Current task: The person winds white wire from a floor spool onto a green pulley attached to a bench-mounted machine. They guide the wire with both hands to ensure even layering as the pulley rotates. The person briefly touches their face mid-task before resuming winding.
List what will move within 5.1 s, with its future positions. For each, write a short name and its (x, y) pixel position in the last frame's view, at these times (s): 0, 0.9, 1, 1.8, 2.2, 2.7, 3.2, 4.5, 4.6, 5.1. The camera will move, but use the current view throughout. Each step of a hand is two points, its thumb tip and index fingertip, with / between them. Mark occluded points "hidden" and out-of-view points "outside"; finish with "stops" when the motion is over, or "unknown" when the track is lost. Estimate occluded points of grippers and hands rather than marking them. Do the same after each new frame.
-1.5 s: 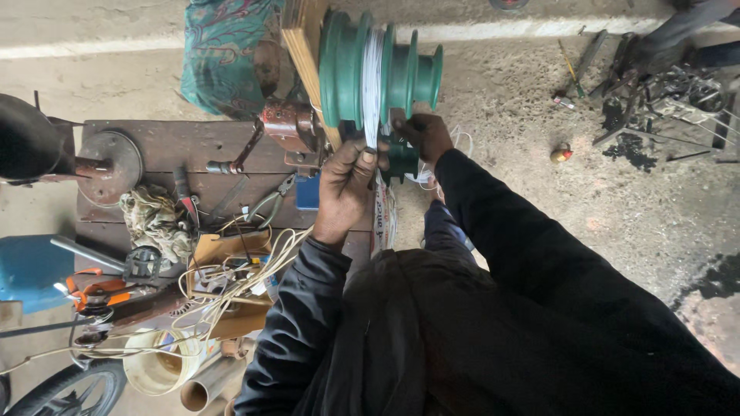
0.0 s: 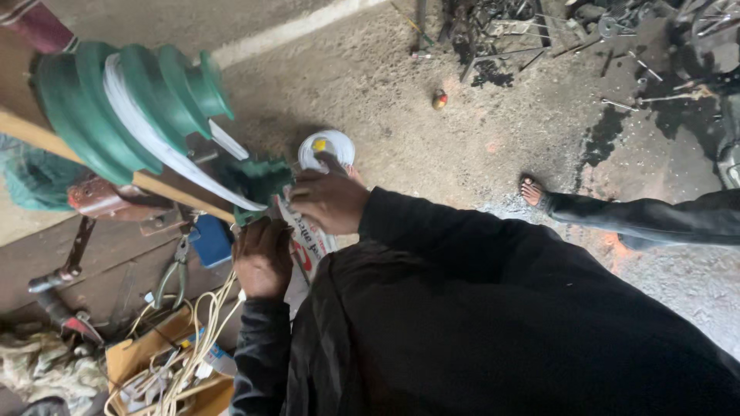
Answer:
white wire: (264, 206) (316, 180) (348, 198) (366, 208) (383, 231) (337, 94) (369, 176) (263, 199) (256, 186) (183, 61)
left hand: (287, 230)/(282, 223) (296, 235)/(286, 229) (298, 234)/(289, 228) (298, 237)/(290, 231) (298, 238)/(289, 231) (297, 237)/(290, 231) (296, 240)/(290, 232) (276, 206)/(265, 198) (276, 207)/(263, 197) (265, 196)/(247, 191)
right hand: (306, 224)/(294, 213) (334, 148)/(331, 142) (347, 143)/(352, 134) (416, 221)/(385, 165) (432, 235)/(385, 216) (414, 103)/(402, 110) (459, 83)/(454, 94) (274, 201)/(276, 189) (256, 189)/(265, 170) (130, 1)/outside

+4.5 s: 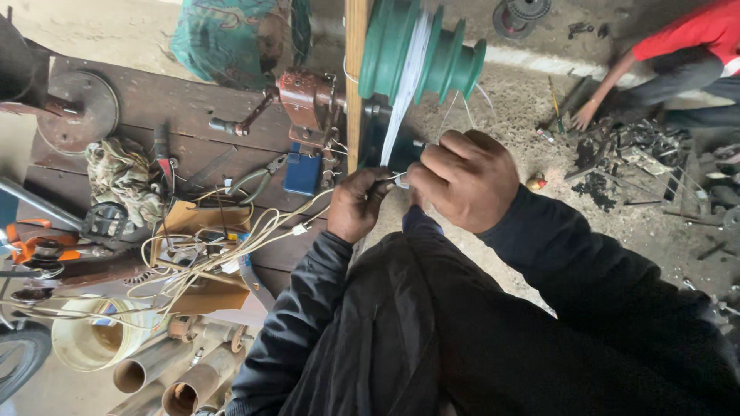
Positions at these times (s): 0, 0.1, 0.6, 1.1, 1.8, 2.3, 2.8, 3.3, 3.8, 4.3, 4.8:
white wire: (397, 177) (403, 164) (428, 42) (387, 146) (383, 183) (394, 199) (403, 231) (416, 137) (413, 112) (401, 143) (387, 149)
left hand: (390, 186)/(388, 175) (390, 188)/(387, 173) (391, 173)/(380, 161) (384, 182)/(378, 169) (377, 178)/(375, 165) (381, 220)/(379, 205) (373, 287)/(391, 274) (409, 256)/(429, 240) (398, 178)/(388, 145) (387, 174)/(393, 161) (386, 172)/(392, 163)
right hand: (419, 186)/(431, 179) (423, 170)/(443, 162) outside (426, 88)/(420, 83) (385, 201)/(390, 198) (401, 188)/(396, 195) (401, 190)/(393, 190) (411, 171)/(421, 169) (432, 75)/(454, 54) (448, 64)/(439, 62) (401, 168)/(396, 173)

